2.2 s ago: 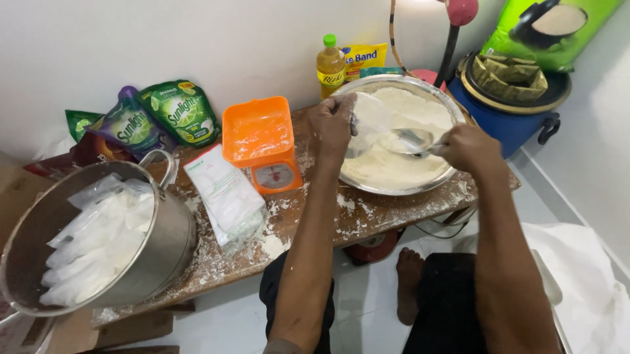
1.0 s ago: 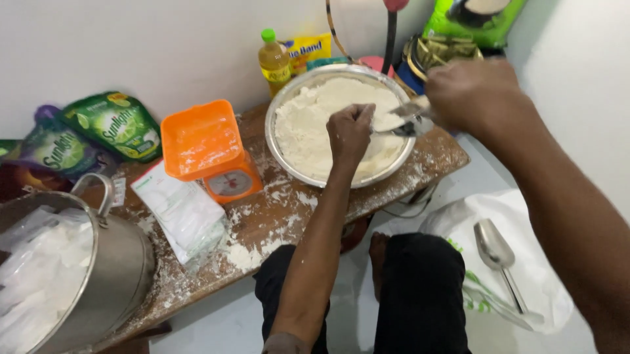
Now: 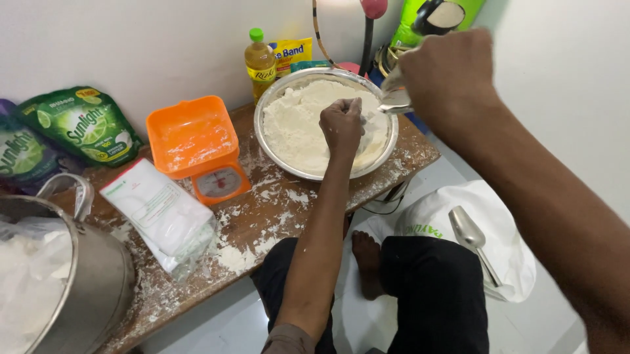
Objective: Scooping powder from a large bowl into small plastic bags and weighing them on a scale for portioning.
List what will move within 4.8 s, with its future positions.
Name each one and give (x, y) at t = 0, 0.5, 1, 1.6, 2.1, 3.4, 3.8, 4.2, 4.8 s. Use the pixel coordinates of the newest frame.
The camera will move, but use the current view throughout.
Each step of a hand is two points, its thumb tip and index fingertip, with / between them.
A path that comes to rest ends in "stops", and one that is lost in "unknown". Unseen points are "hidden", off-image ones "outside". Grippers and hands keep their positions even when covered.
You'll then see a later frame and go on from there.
metal scoop: (396, 96) (390, 134) (349, 150) (338, 153) stops
small clear plastic bag: (371, 128) (352, 112) (337, 113) (339, 116) (333, 124) (320, 112) (278, 105) (203, 97) (174, 116)
left hand: (359, 98)/(362, 115) (330, 84)/(334, 91) (322, 85)/(324, 92) (325, 89)/(325, 95) (319, 98)/(320, 102) (303, 77)/(306, 81) (246, 66)/(255, 71) (147, 52)/(162, 64) (118, 93)/(131, 92)
right hand: (423, 77)/(422, 91) (421, 134)/(418, 141) (371, 146)/(369, 151) (371, 126)/(372, 133) (349, 103)/(344, 111) (344, 84)/(339, 95) (299, 62)/(294, 71) (212, 40)/(225, 68) (184, 72)/(181, 79)

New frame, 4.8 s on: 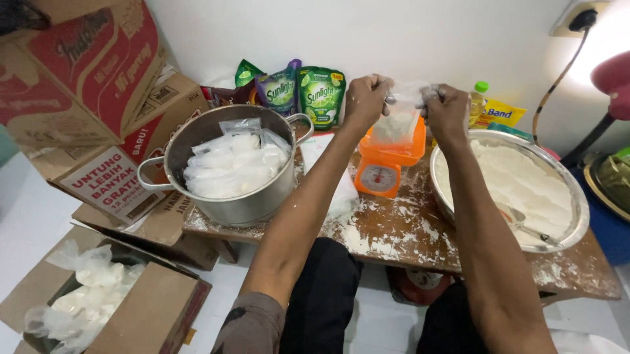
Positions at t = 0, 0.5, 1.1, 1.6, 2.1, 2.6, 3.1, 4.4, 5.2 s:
metal scoop: (511, 218) (511, 218) (511, 218) (511, 218) (511, 218) (511, 218) (511, 218) (504, 219) (498, 207)
small clear plastic bag: (402, 115) (398, 117) (397, 118) (395, 119) (398, 118) (397, 114) (451, 104) (518, 173) (506, 160)
left hand: (388, 84)/(393, 88) (389, 91)/(392, 96) (390, 74)/(380, 105) (370, 75)/(381, 91) (379, 75)/(387, 99) (390, 85)/(393, 93) (450, 66)/(452, 77) (519, 144)/(518, 155) (505, 128)/(506, 136)
right hand: (429, 90)/(423, 94) (425, 98)/(419, 106) (431, 82)/(419, 118) (441, 86)/(421, 123) (431, 86)/(421, 119) (422, 96)/(415, 100) (487, 82)/(475, 83) (525, 218)/(526, 217) (527, 223)/(523, 227)

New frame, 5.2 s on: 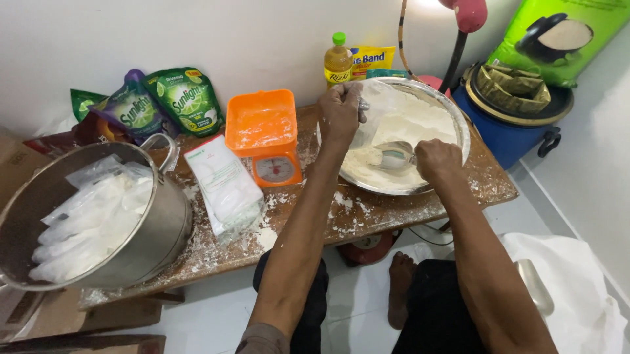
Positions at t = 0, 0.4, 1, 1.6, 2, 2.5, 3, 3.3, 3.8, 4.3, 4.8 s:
metal scoop: (396, 155) (384, 155) (422, 144) (461, 133) (464, 133) (443, 136) (425, 130) (424, 131) (503, 112) (410, 156) (400, 161)
small clear plastic bag: (373, 114) (375, 113) (375, 116) (388, 123) (394, 130) (408, 138) (417, 143) (422, 146) (410, 132) (395, 124) (394, 125)
left hand: (357, 83)/(363, 90) (359, 84)/(364, 91) (366, 87)/(369, 96) (374, 96)/(379, 109) (386, 103)/(390, 112) (405, 113)/(407, 124) (415, 119)/(418, 120) (417, 119)/(420, 120) (402, 106)/(405, 108) (381, 95)/(386, 102) (383, 94)/(387, 100)
right hand: (424, 161)/(423, 166) (411, 159)/(410, 164) (447, 153)/(450, 155) (494, 149)/(491, 153) (502, 146)/(502, 144) (514, 150)/(498, 163) (456, 104)/(454, 119) (459, 102)/(457, 118) (569, 104)/(561, 118) (437, 165)/(435, 165) (423, 169)/(421, 172)

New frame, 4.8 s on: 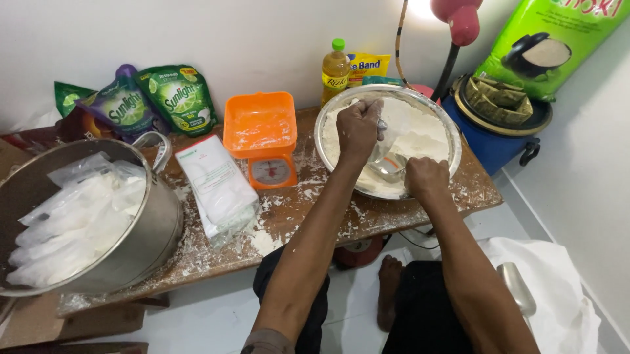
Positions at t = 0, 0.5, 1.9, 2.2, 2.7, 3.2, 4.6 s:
small clear plastic bag: (390, 132) (393, 134) (308, 84) (259, 80) (254, 104) stops
left hand: (381, 101)/(385, 108) (385, 105)/(389, 109) (281, 42)/(289, 44) (223, 35)/(233, 44) (225, 77)/(235, 82) (217, 67)/(226, 79) (190, 111)/(203, 109)
right hand: (415, 175)/(412, 178) (427, 119)/(412, 137) (346, 54)/(342, 72) (290, 53)/(297, 74) (285, 85)/(286, 99) (259, 81)/(284, 107) (310, 107)/(307, 118)

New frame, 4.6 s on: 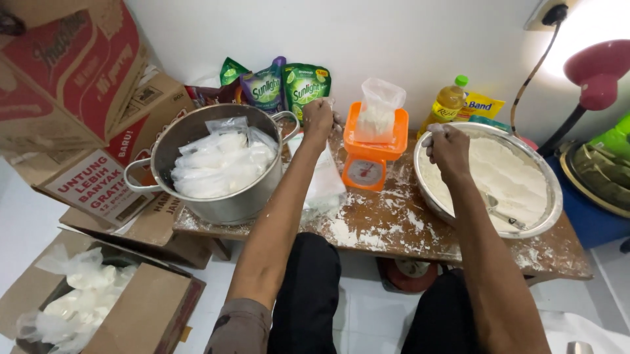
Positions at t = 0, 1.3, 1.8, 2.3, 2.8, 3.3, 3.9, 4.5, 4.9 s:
metal scoop: (489, 204) (489, 204) (489, 204) (489, 204) (489, 202) (481, 195) (466, 194) (452, 192) (475, 188)
small clear plastic bag: (379, 110) (399, 95) (472, 135) (516, 163) (507, 157) (488, 154) (487, 149) stops
left hand: (327, 104)/(335, 106) (391, 60)/(387, 83) (471, 94)/(465, 112) (511, 133)/(503, 150) (503, 130)/(496, 142) (484, 126)/(482, 139) (479, 118)/(478, 131) stops
right hand: (433, 126)/(425, 135) (412, 85)/(411, 100) (499, 134)/(487, 142) (545, 170)/(534, 170) (504, 215)/(507, 217) (500, 213)/(498, 217) (497, 211)/(495, 212) (470, 213)/(467, 211) (497, 208)/(493, 212)

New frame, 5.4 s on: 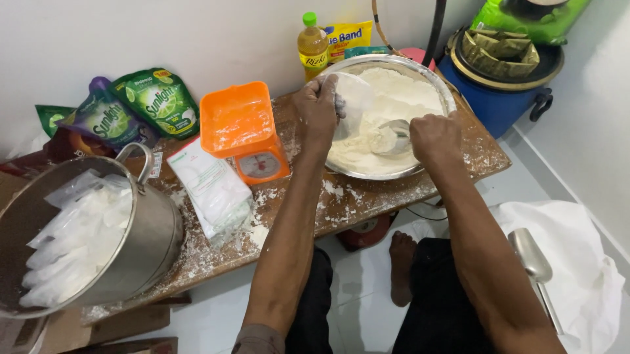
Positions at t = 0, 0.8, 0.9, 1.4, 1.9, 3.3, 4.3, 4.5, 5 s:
metal scoop: (395, 137) (398, 128) (403, 124) (444, 111) (419, 119) (454, 83) (387, 144) stops
small clear plastic bag: (351, 104) (349, 104) (349, 105) (362, 110) (377, 126) (383, 118) (376, 112) (377, 113) (369, 117)
left hand: (331, 75)/(337, 90) (329, 76)/(335, 92) (330, 77)/(336, 93) (348, 84)/(356, 97) (374, 95)/(366, 120) (366, 93)/(377, 98) (361, 87)/(367, 92) (361, 87)/(368, 92) (354, 88)/(360, 96)
right hand: (421, 137)/(420, 147) (422, 137)/(425, 141) (434, 139)/(441, 142) (490, 120)/(486, 116) (493, 122)/(486, 142) (513, 58)/(507, 62) (415, 149)/(412, 152) (415, 120)/(425, 123) (384, 100)/(382, 108)

